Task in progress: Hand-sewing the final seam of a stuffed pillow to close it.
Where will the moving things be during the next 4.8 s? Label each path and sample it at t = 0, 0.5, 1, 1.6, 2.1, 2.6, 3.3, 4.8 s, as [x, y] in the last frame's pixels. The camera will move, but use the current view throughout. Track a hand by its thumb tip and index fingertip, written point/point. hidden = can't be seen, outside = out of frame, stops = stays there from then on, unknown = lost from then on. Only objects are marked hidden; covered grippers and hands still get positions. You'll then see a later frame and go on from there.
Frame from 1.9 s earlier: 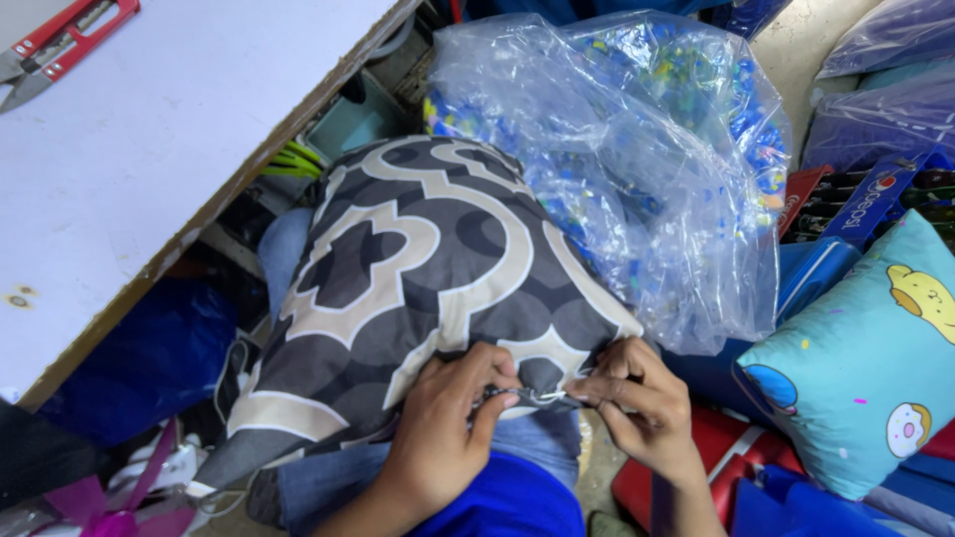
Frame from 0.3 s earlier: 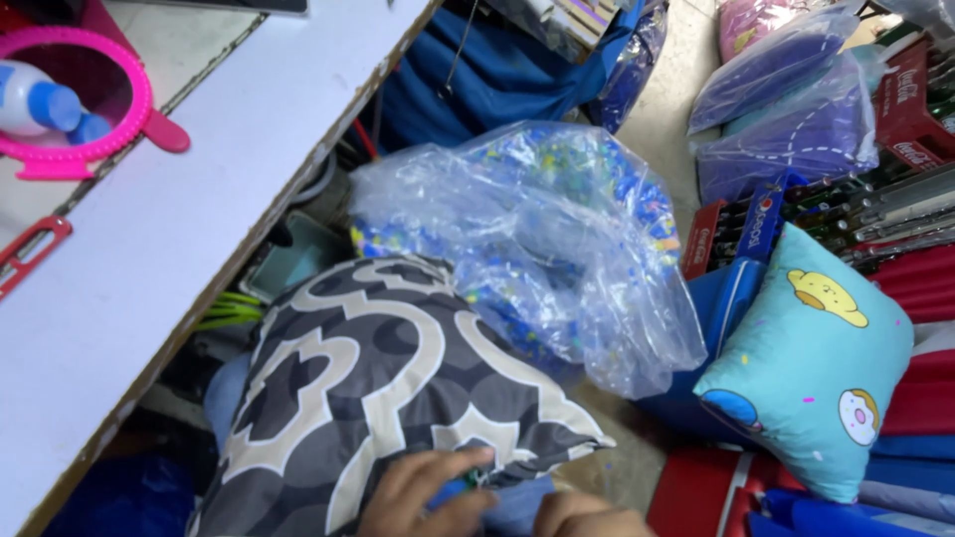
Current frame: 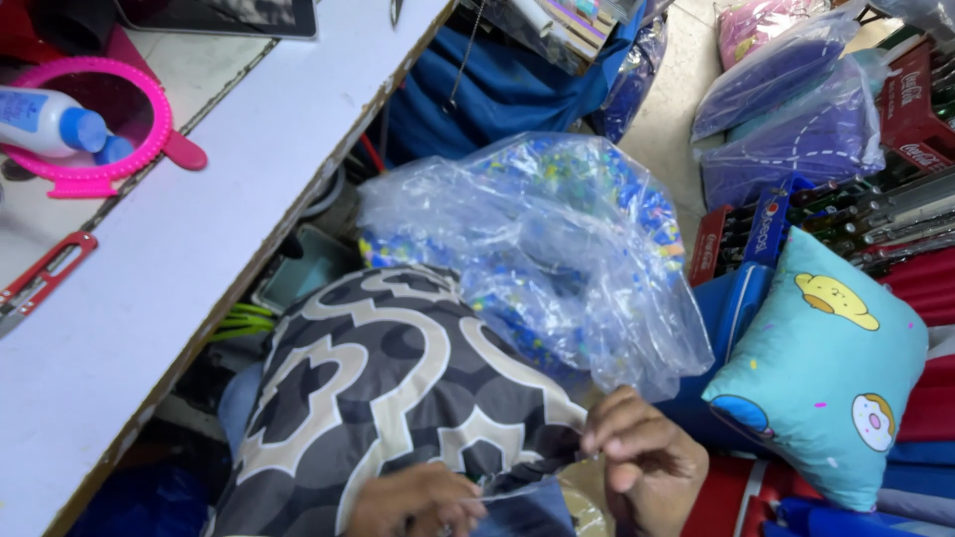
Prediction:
gray and cream patterned pillow: [397, 410] [403, 391] [422, 397] [414, 408] [396, 408] [387, 415] [385, 410] [394, 399]
sewing needle with white thread: [475, 500] [320, 420] [333, 461] [348, 508] outside hidden hidden [372, 489]
left hand: [450, 509]/[480, 508] [321, 440]/[350, 440] [290, 502]/[322, 489] [336, 497]/[350, 502] outside [450, 495]/[478, 444] [443, 449]/[459, 436] [342, 473]/[363, 488]
right hand: [615, 481]/[606, 454] [605, 445]/[601, 443] [642, 413]/[631, 431] [636, 401]/[634, 423] outside [589, 459]/[570, 460] [636, 420]/[619, 419] [650, 403]/[621, 422]

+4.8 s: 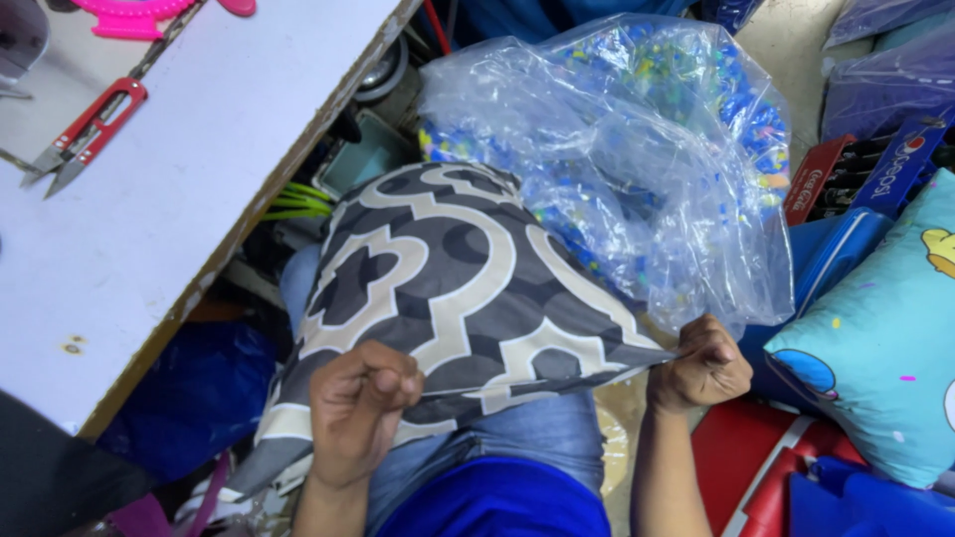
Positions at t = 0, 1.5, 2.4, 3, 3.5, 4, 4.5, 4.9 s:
gray and cream patterned pillow: [445, 306] [430, 309] [431, 304] [428, 305] stops
sewing needle with white thread: [418, 392] [565, 392] [561, 383] [555, 384] [554, 385] [546, 386] stops
left hand: [389, 373]/[408, 390] [465, 387]/[456, 357] [489, 404]/[476, 398] [476, 397]/[465, 401] [470, 397]/[459, 405] [473, 399]/[460, 404] [476, 385]/[462, 380] [475, 382]/[460, 379]
right hand: [730, 352]/[685, 365] [589, 403]/[602, 398] [570, 392]/[580, 393] [566, 391]/[568, 388] [560, 393]/[577, 395] [559, 395]/[563, 391] [557, 378]/[554, 373] [557, 380]/[551, 378]

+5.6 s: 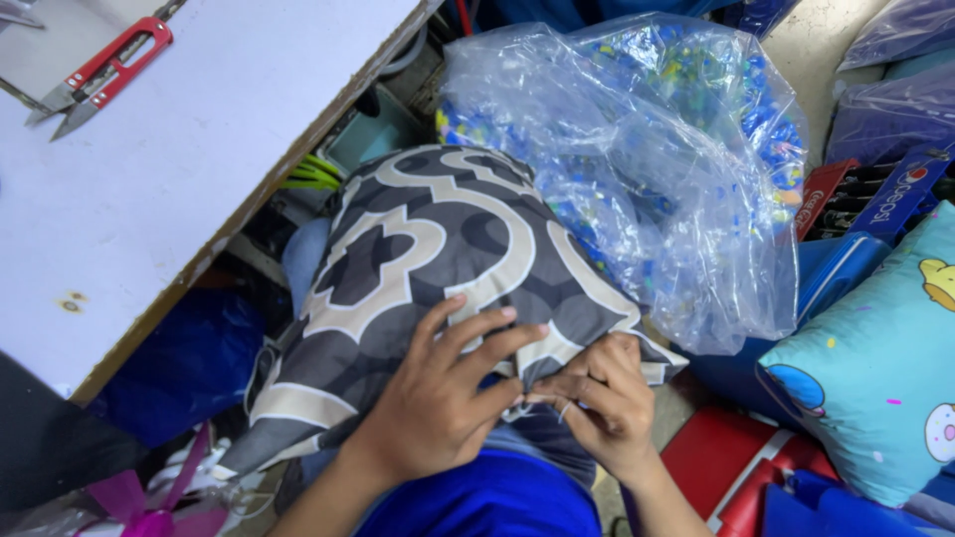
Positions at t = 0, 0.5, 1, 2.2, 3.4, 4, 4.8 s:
gray and cream patterned pillow: [448, 286] [455, 293] [453, 294] [454, 293] [460, 307] [455, 287] [448, 281]
sewing needle with white thread: [525, 394] [541, 422] [735, 431] [402, 304] [564, 462] [605, 420] [650, 376]
left hand: [507, 391]/[510, 394] [545, 443]/[547, 434] [556, 422]/[563, 423] [431, 358]/[433, 371] [553, 466]/[548, 453] [637, 359]/[620, 370] [654, 335]/[646, 331]
right hand: [544, 396]/[534, 387] [549, 443]/[546, 427] [820, 458]/[823, 458] [758, 392]/[696, 392] [547, 476]/[554, 471] [639, 477]/[637, 471] [671, 374]/[672, 373]

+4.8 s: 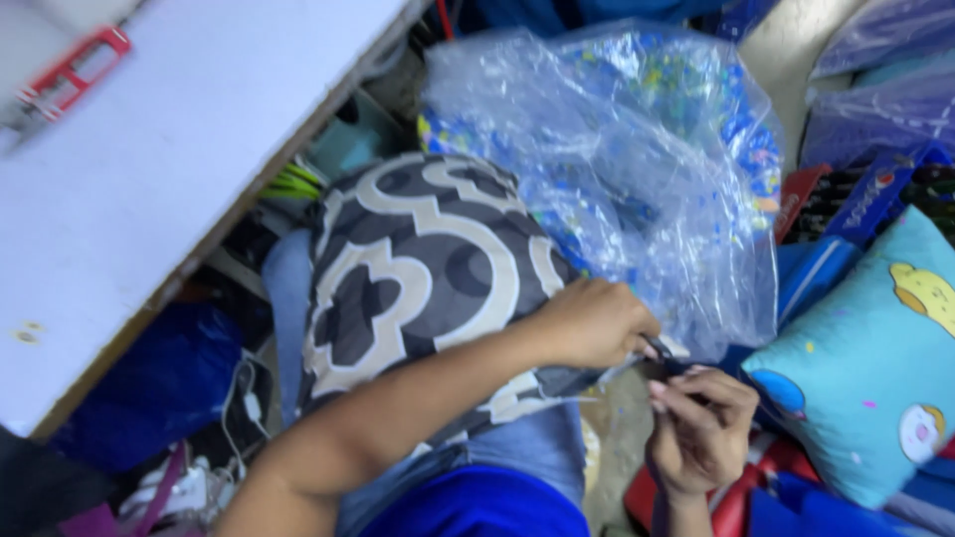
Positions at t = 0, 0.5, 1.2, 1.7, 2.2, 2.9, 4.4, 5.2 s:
gray and cream patterned pillow: [436, 298] [444, 324] [504, 372] [518, 402] [489, 373] [492, 349] [461, 347] [456, 350]
sewing needle with white thread: [642, 392] [666, 363] [879, 425] [942, 428] outside outside [887, 352] [942, 361]
left hand: [643, 349]/[635, 345] [554, 424]/[556, 389] unknown
right hand: [663, 390]/[663, 389] [730, 340]/[717, 339] [888, 399]/[780, 437] outside outside outside [951, 358]/[889, 339] outside/[954, 331]

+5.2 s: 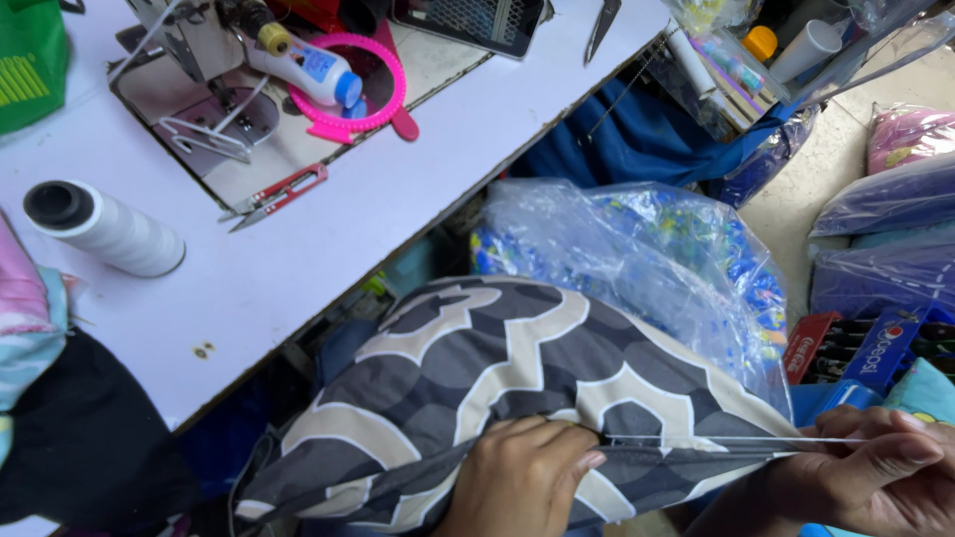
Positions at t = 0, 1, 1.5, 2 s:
gray and cream patterned pillow: [507, 403] [488, 403] [488, 415] [489, 425]
sewing needle with white thread: [888, 442] [861, 488] [843, 472] [823, 453]
left hand: [597, 452]/[591, 454] [588, 419]/[583, 436] [569, 445]/[577, 456] [618, 440]/[614, 428]
right hand: [941, 444]/[899, 423] [776, 483]/[797, 467] [777, 474]/[797, 459] [770, 465]/[764, 452]

